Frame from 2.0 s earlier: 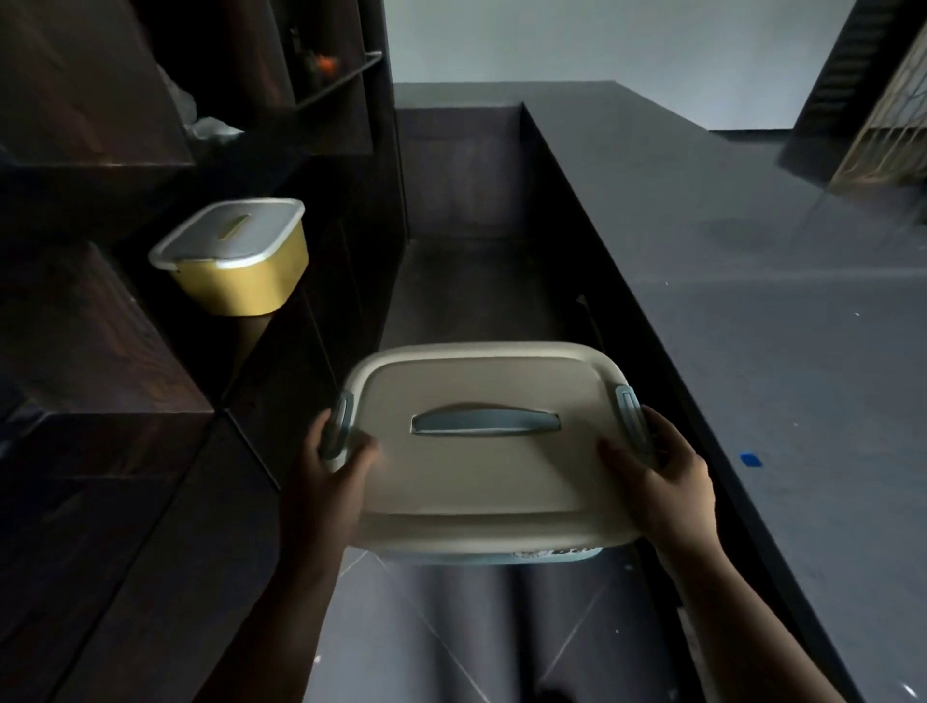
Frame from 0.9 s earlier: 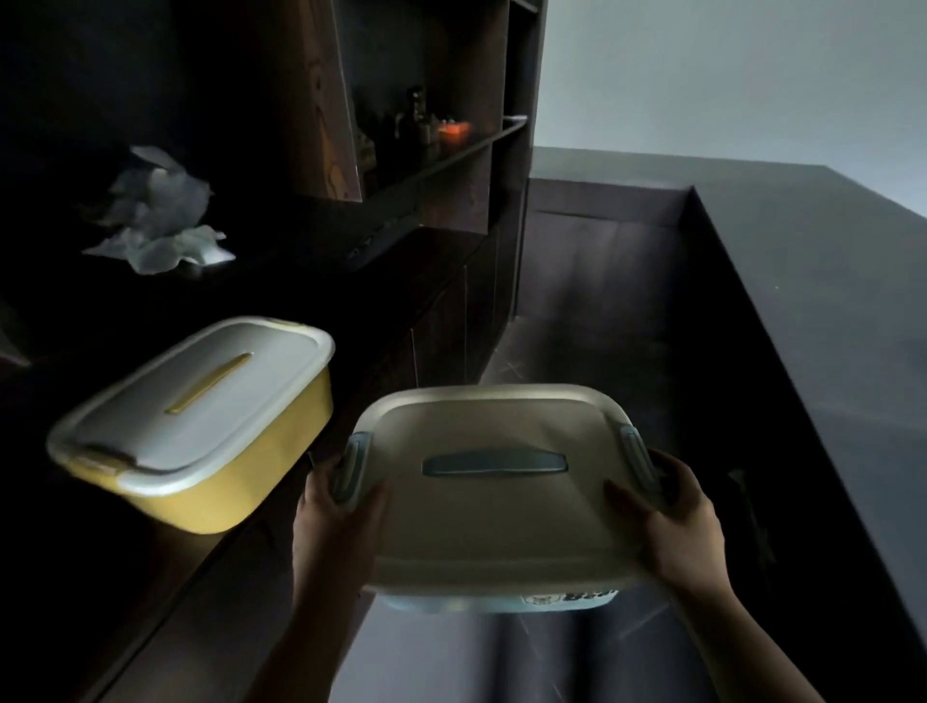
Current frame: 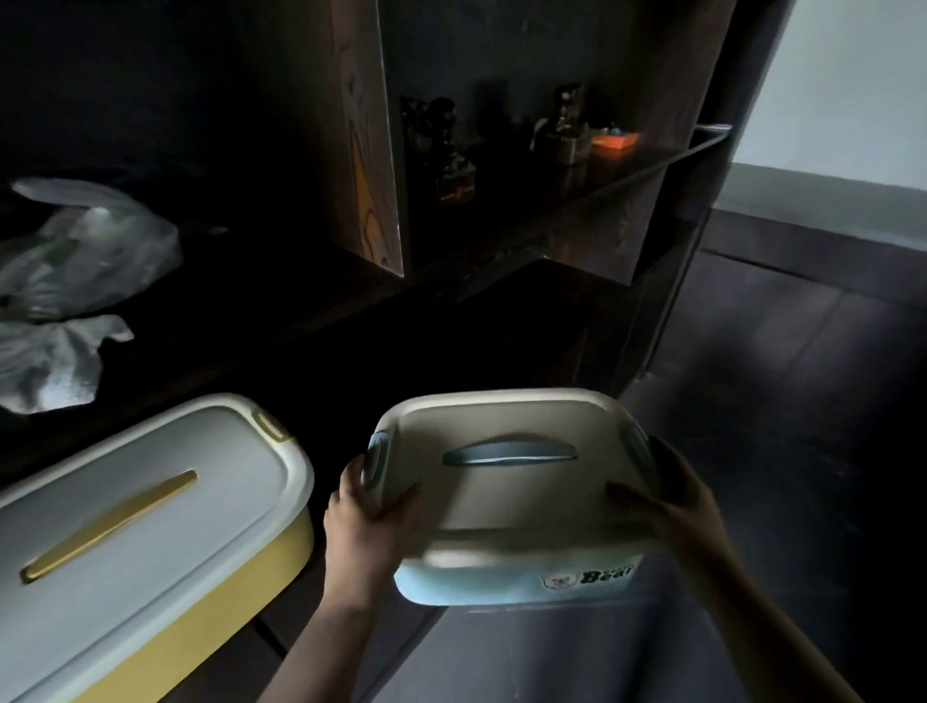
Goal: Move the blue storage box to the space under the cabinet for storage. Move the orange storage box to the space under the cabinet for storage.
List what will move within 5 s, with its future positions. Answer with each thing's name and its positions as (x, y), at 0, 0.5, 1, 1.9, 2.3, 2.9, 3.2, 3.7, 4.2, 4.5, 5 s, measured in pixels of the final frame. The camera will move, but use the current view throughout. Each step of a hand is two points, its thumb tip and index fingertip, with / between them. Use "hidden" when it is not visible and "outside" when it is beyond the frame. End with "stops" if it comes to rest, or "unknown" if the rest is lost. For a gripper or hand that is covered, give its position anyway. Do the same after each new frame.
blue storage box: (513, 493) (431, 410) (393, 393) (356, 435) stops
left hand: (426, 488)/(380, 454) (399, 436)/(325, 421) (391, 404)/(371, 403) outside unknown
right hand: (608, 494)/(640, 436) (493, 394)/(511, 363) (428, 385)/(421, 371) outside outside unknown

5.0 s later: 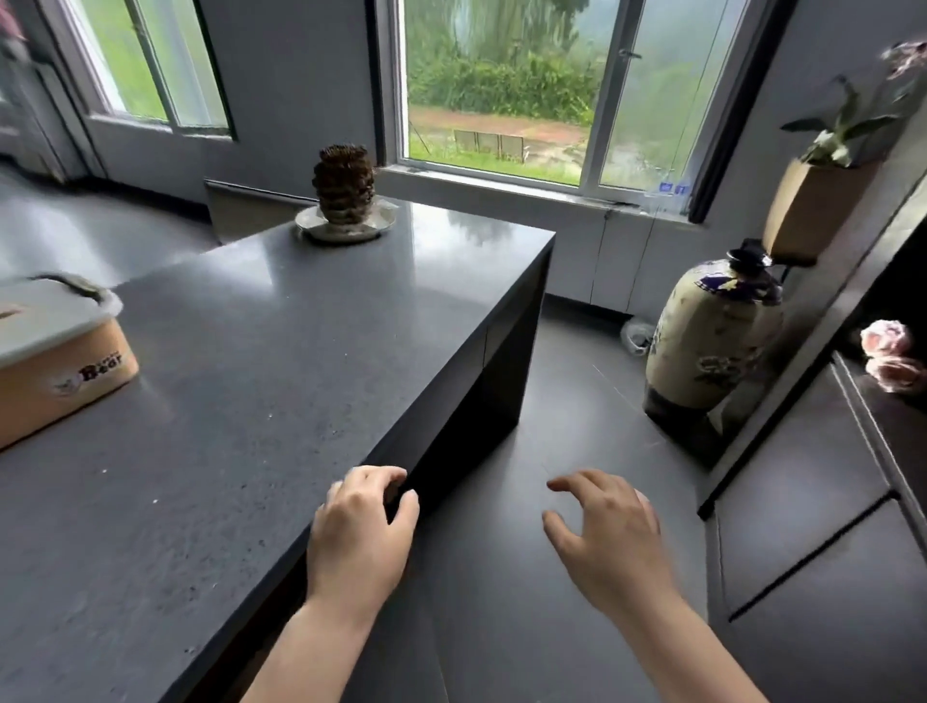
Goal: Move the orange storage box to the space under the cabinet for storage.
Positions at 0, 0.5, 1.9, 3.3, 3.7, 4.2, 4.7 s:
orange storage box: (55, 354) (55, 354) outside (159, 659) hidden hidden hidden
left hand: (408, 490)/(403, 470) (345, 351)/(336, 344) outside outside unknown
right hand: (548, 500)/(546, 473) (427, 335)/(422, 321) (43, 300)/(78, 288) (152, 504)/(101, 480) outside unknown

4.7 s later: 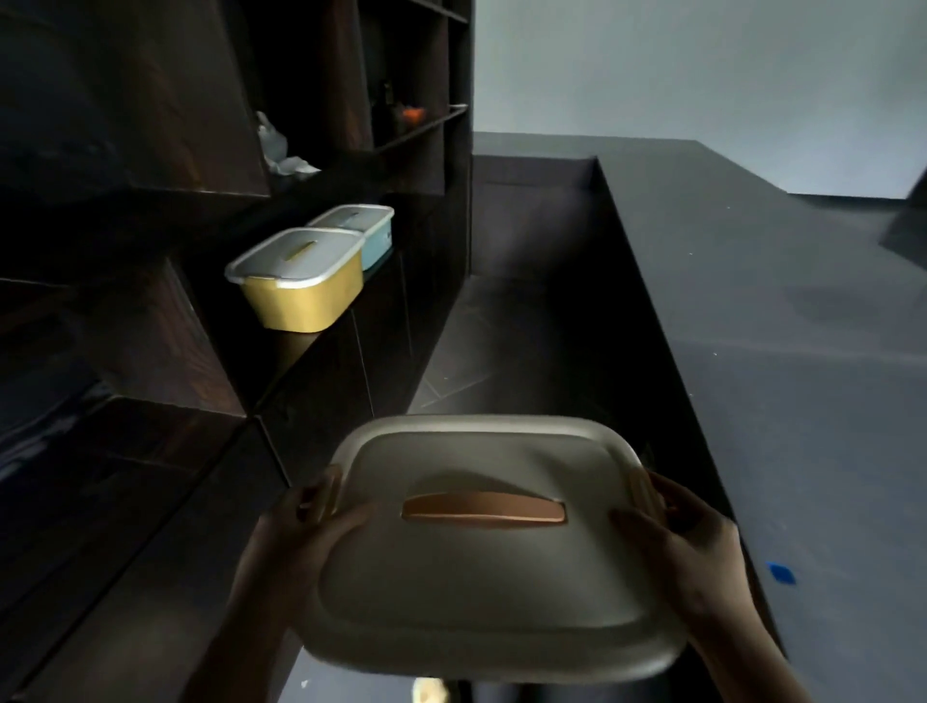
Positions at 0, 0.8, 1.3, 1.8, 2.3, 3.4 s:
orange storage box: (487, 542) (473, 293) (470, 247) (466, 217) (475, 193) (403, 197)
left hand: (378, 501)/(345, 488) (420, 285)/(396, 290) (429, 241)/(408, 253) (433, 209)/(417, 218) (450, 189)/(433, 202) (400, 200)/(383, 199)
right hand: (609, 515)/(631, 475) (522, 275)/(530, 264) (505, 231)/(507, 219) (498, 206)/(502, 200) (497, 187)/(497, 175) (409, 186)/(405, 183)

